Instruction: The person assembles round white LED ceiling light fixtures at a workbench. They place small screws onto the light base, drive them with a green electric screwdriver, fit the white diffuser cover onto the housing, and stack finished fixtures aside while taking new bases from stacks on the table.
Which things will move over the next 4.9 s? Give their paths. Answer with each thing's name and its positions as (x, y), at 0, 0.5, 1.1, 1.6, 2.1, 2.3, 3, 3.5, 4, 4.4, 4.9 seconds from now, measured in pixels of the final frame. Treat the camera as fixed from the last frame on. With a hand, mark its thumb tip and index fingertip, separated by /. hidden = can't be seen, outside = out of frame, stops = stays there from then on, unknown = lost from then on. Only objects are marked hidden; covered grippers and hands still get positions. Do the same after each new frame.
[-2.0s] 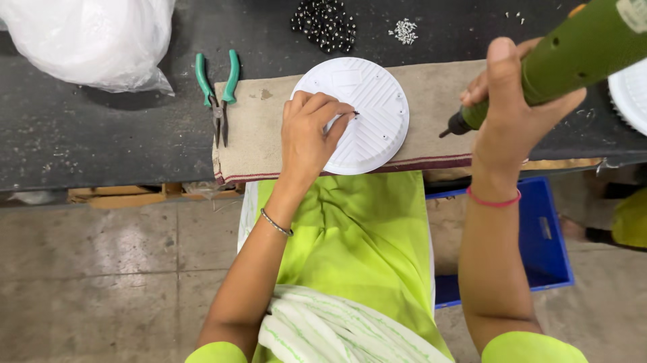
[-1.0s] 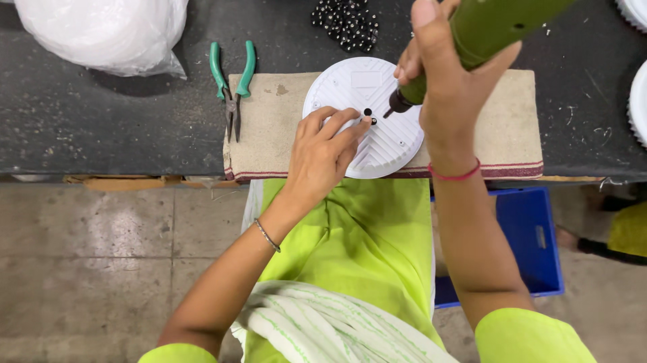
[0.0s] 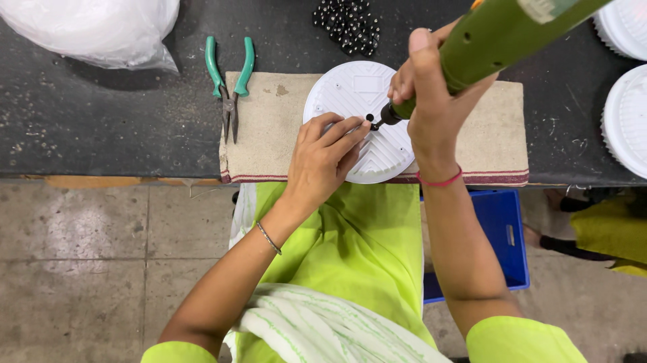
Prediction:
green electric screwdriver: (483, 45) (468, 48) (474, 49) (541, 34) (508, 48) (495, 52) (484, 54) (483, 51) (506, 43) (487, 52) (485, 41)
small black cable clip: (373, 127) (372, 129) (371, 129) (370, 126) (372, 130) (371, 131) (371, 131) (372, 130) (371, 125) (360, 115) (358, 116)
left hand: (358, 147)/(366, 123) (357, 147)/(365, 128) (367, 136)/(362, 130) (365, 133)/(363, 125) (356, 142)/(368, 127) (356, 147)/(366, 130) (359, 151)/(364, 130) (359, 148)/(365, 128) (365, 131)/(365, 125) (355, 121)/(353, 114) (354, 127)/(347, 121)
right hand: (421, 37)/(425, 61) (408, 42)/(417, 55) (408, 46)/(418, 61) (474, 20)/(475, 42) (444, 37)/(447, 59) (429, 43)/(436, 61) (418, 48)/(427, 70) (417, 48)/(428, 62) (441, 34)/(448, 49) (428, 48)/(435, 58) (410, 51)/(422, 61)

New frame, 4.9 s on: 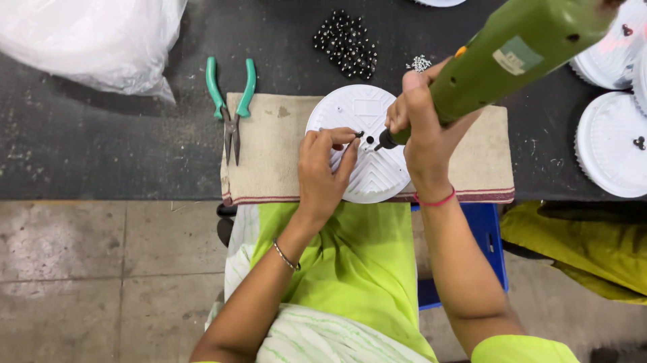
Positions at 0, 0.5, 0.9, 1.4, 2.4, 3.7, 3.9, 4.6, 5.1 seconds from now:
green electric screwdriver: (485, 71) (490, 74) (486, 77) (492, 83) (556, 112) (497, 83) (492, 81) (487, 71) (492, 68)
small black cable clip: (359, 134) (354, 132) (352, 133) (351, 136) (372, 145) stops
left hand: (355, 144)/(349, 139) (350, 139)/(343, 134) (352, 140)/(346, 128) (352, 144)/(349, 131) (360, 146)/(367, 136) (354, 170)/(369, 145) (356, 170)/(369, 144) (354, 170)/(365, 139) (357, 161)/(339, 116)
right hand: (415, 77)/(425, 86) (430, 70)/(433, 83) (429, 73)/(428, 91) (422, 80)/(422, 96) (517, 95)/(511, 111) (443, 73)/(437, 96) (439, 75)/(437, 97) (431, 70)/(439, 76) (431, 66)/(432, 83)

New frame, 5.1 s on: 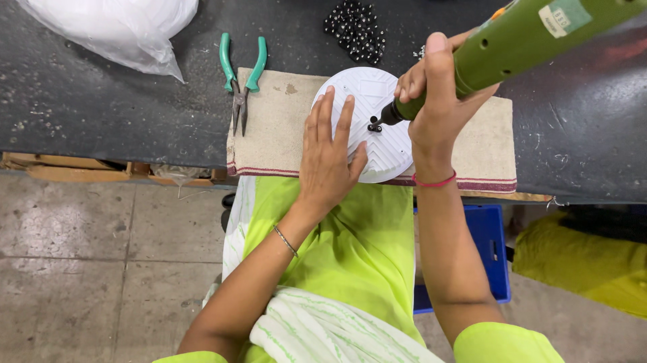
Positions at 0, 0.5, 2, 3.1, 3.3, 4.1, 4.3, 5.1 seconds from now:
green electric screwdriver: (497, 50) (460, 19) outside stops
round white light housing: (368, 124) (368, 124) (329, 116) (380, 122) stops
white diffuser cover: hidden hidden hidden hidden hidden (230, 27) (250, 29) (331, 138)
left hand: (362, 144)/(347, 96) (383, 159)/(344, 91) (297, 184)/(319, 163) (321, 99)/(309, 65) outside (166, 16)/(173, 23) (186, 43)/(188, 43) (257, 144)/(253, 131)
right hand: (437, 42)/(438, 60) (409, 43)/(419, 44) (453, 90)/(435, 100) (455, 84)/(450, 89) (464, 86)/(458, 90) (463, 85)/(456, 89) (478, 90)/(471, 92) (387, 151)/(388, 135)

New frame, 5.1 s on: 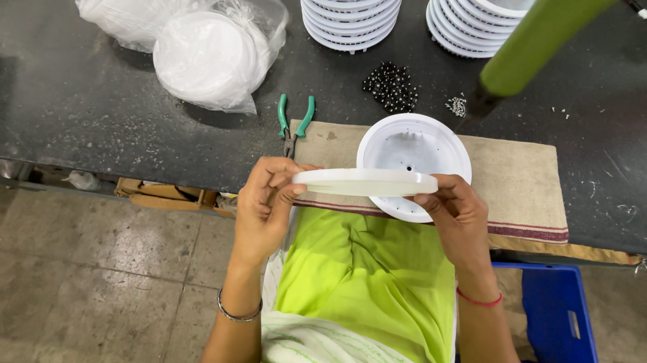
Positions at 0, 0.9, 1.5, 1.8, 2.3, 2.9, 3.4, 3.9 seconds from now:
round white light housing: (413, 164) (413, 164) (413, 164) (413, 164) (415, 169) (390, 190) (411, 185) (389, 221)
white diffuser cover: (365, 182) (362, 201) (405, 193) (413, 165) (413, 167) (389, 190) (407, 199) hidden
left hand: (301, 183)/(299, 173) (302, 189)/(302, 177) (355, 182)/(352, 165) (370, 158)/(367, 140) (361, 148)/(353, 127) (376, 166)/(346, 158) (387, 198)/(395, 170) (383, 248)/(399, 231)
right hand: (420, 196)/(420, 181) (424, 221)/(427, 199) (465, 202)/(467, 190) (464, 178)/(470, 167) (481, 181)/(486, 173) (441, 209)/(443, 192) (424, 203)/(437, 172) (412, 247)/(416, 227)

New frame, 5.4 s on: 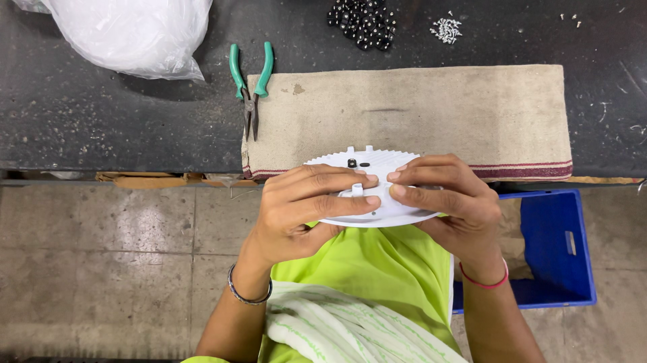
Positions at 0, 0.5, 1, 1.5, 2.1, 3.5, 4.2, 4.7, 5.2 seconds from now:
round white light housing: (366, 187) (366, 187) (364, 187) (362, 188) (366, 188) (371, 179) (341, 122) (397, 149) (403, 159)
white diffuser cover: hidden hidden hidden hidden hidden hidden (344, 135) (395, 163) hidden
left hand: (335, 216)/(369, 201) (344, 215)/(368, 201) (364, 220)/(366, 204) (361, 220)/(364, 207) (361, 219)/(368, 208) (356, 203)/(363, 192) (315, 128)/(298, 108) (382, 166)/(397, 146) (382, 178)/(404, 158)
right hand: (392, 216)/(395, 190) (392, 215)/(394, 189) (390, 215)/(392, 191) (390, 216)/(390, 192) (391, 216)/(393, 192) (389, 200)/(414, 154) (363, 154)/(415, 105) (476, 26)/(477, 18) outside

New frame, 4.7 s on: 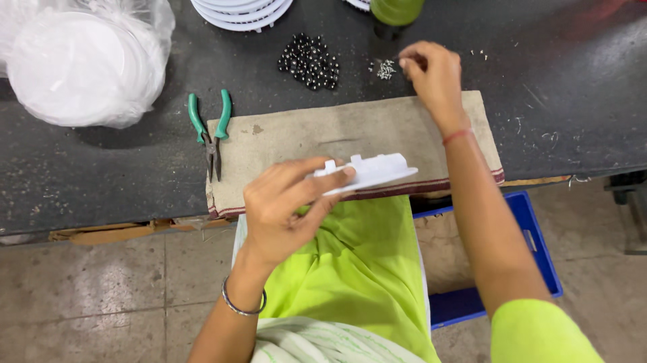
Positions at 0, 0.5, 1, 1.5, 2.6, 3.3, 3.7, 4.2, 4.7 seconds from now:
green electric screwdriver: (397, 8) (397, 8) (397, 8) (397, 8) outside (556, 100) (544, 106) (529, 109) (538, 83)
round white light housing: (344, 175) (350, 184) (348, 197) (346, 196) (344, 186) (349, 183) (350, 183) (349, 183) (357, 177)
small silver screw: hidden hidden (361, 205) (358, 202) (355, 188) (358, 188) (357, 189) hidden hidden
left hand: (335, 192)/(344, 173) (336, 203)/(351, 183) (339, 214)/(331, 174) (342, 210)/(330, 170) (337, 201)/(334, 176) (340, 202)/(344, 181) (342, 202)/(347, 180) (339, 198)/(336, 173) (357, 188)/(341, 138)
right hand: (406, 63)/(406, 56) (396, 34)/(398, 25) (378, 207)/(368, 198) (378, 203)/(362, 194) outside (493, 94)/(470, 137) (488, 99)/(460, 142) (459, 103)/(451, 147) (431, 92)/(448, 125)

